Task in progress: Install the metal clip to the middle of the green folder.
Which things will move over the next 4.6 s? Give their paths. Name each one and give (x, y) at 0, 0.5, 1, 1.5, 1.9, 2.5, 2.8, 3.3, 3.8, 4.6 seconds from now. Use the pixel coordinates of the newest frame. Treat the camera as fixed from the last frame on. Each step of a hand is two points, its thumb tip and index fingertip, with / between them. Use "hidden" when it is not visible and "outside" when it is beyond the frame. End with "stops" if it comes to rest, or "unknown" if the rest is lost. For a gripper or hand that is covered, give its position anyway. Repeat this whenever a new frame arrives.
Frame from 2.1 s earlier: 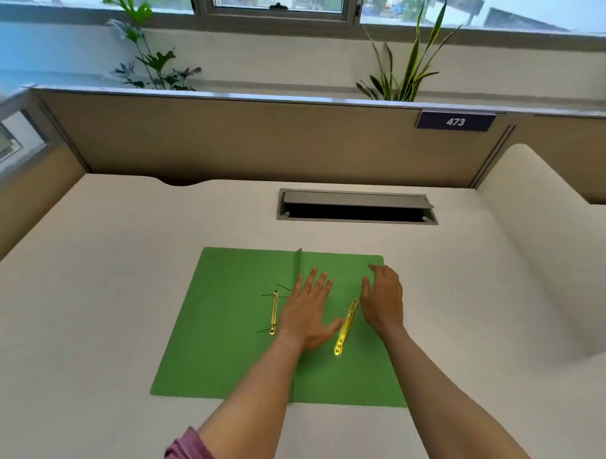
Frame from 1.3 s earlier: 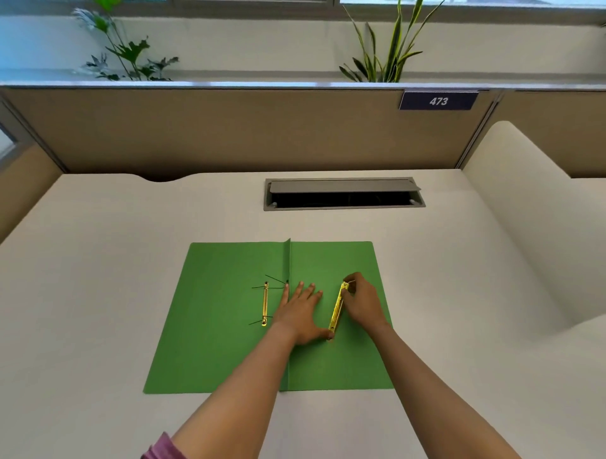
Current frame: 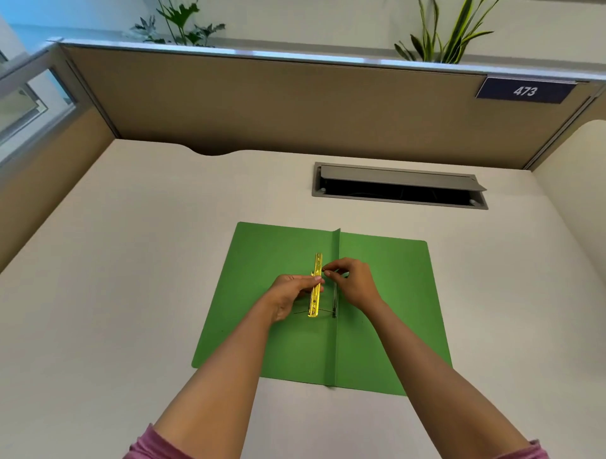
gold metal clip bar: (315, 285) (318, 287) (318, 287) (320, 287) (326, 292) (336, 297) stops
left hand: (320, 282)/(322, 284) (323, 282)/(324, 286) (323, 281)/(325, 285) (324, 284)/(325, 287) (327, 290)/(324, 289) (324, 293)/(321, 287) (337, 301)/(337, 285) (341, 306)/(339, 282) stops
right hand: (327, 273)/(324, 270) (331, 274)/(330, 269) (321, 313)/(319, 309) (325, 308)/(323, 306) (337, 304)/(337, 299) (337, 295)/(342, 292) (338, 298)/(348, 296) (341, 295)/(346, 292) (339, 277)/(338, 271) (334, 275)/(337, 271)

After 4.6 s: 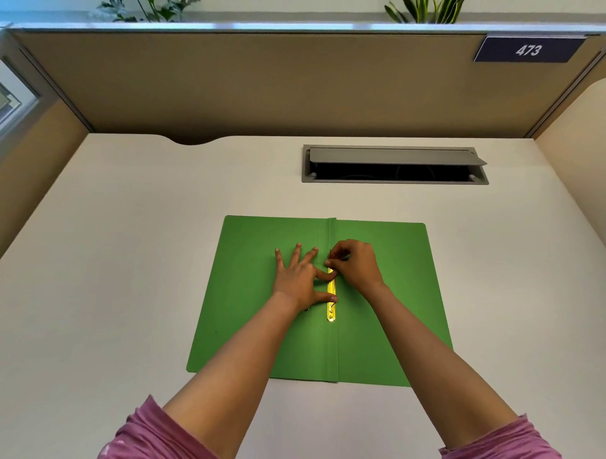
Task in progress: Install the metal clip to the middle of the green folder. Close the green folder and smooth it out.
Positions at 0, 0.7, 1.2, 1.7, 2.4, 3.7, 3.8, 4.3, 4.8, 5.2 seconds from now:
left hand: (338, 299)/(333, 273) (338, 299)/(332, 273) (338, 299)/(334, 273) (334, 297)/(332, 273) (335, 295)/(333, 274) (338, 299)/(332, 272) (337, 299)/(332, 273) (337, 296)/(332, 273) (269, 274)/(234, 258) (240, 273)/(208, 275)
right hand: (328, 265)/(331, 261) (334, 253)/(337, 251) (336, 247)/(341, 249) (331, 305)/(341, 306) (333, 304)/(327, 301) (340, 334)/(341, 327) (357, 331)/(362, 315) (371, 331)/(386, 301) stops

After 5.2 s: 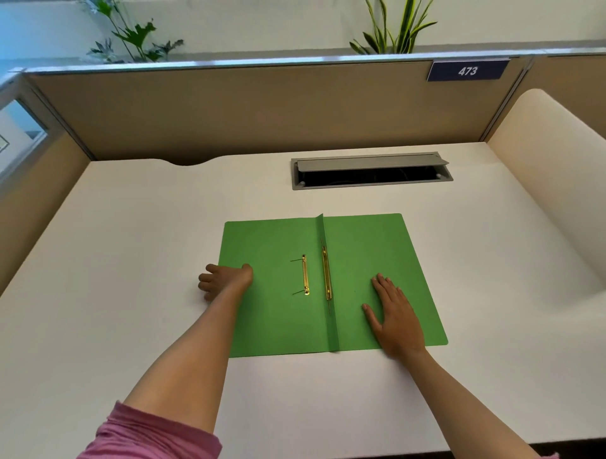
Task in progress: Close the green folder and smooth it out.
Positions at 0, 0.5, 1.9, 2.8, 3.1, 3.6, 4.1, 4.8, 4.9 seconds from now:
green paper folder: (321, 282) (317, 281) (375, 261) (369, 282) (369, 282) (370, 282) (376, 273) (283, 224) (275, 217)
left hand: (244, 271)/(214, 275) (218, 251)/(218, 262) (354, 260)/(338, 239) (359, 300)/(339, 260) (339, 269)/(312, 254) (338, 272)/(333, 275) (350, 277)/(345, 261) (252, 254)/(244, 242) (242, 251)/(233, 240)
right hand: (366, 305)/(375, 278) (366, 305)/(374, 278) (400, 202)/(403, 200) (399, 291)/(409, 270) (399, 291)/(409, 270) (396, 293)/(408, 270) (398, 284)/(420, 262) (324, 258)/(334, 240) (316, 252)/(329, 234)

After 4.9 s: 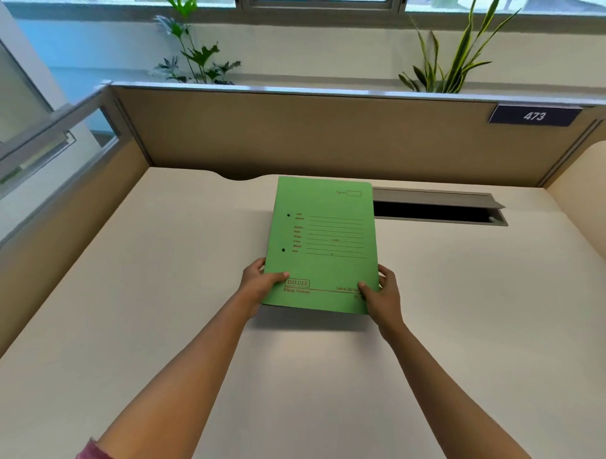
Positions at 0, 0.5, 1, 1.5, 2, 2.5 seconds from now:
green paper folder: (322, 243) (277, 230) (260, 228) stops
left hand: (287, 275)/(278, 262) (242, 258)/(233, 247) (234, 260)/(214, 242) (263, 265)/(231, 244) (268, 271)/(239, 251) (273, 264)/(255, 248)
right hand: (361, 286)/(375, 268) (311, 263)/(324, 241) (281, 270)/(299, 241) (277, 268)/(293, 245) (280, 273)/(292, 248) (306, 264)/(310, 244)

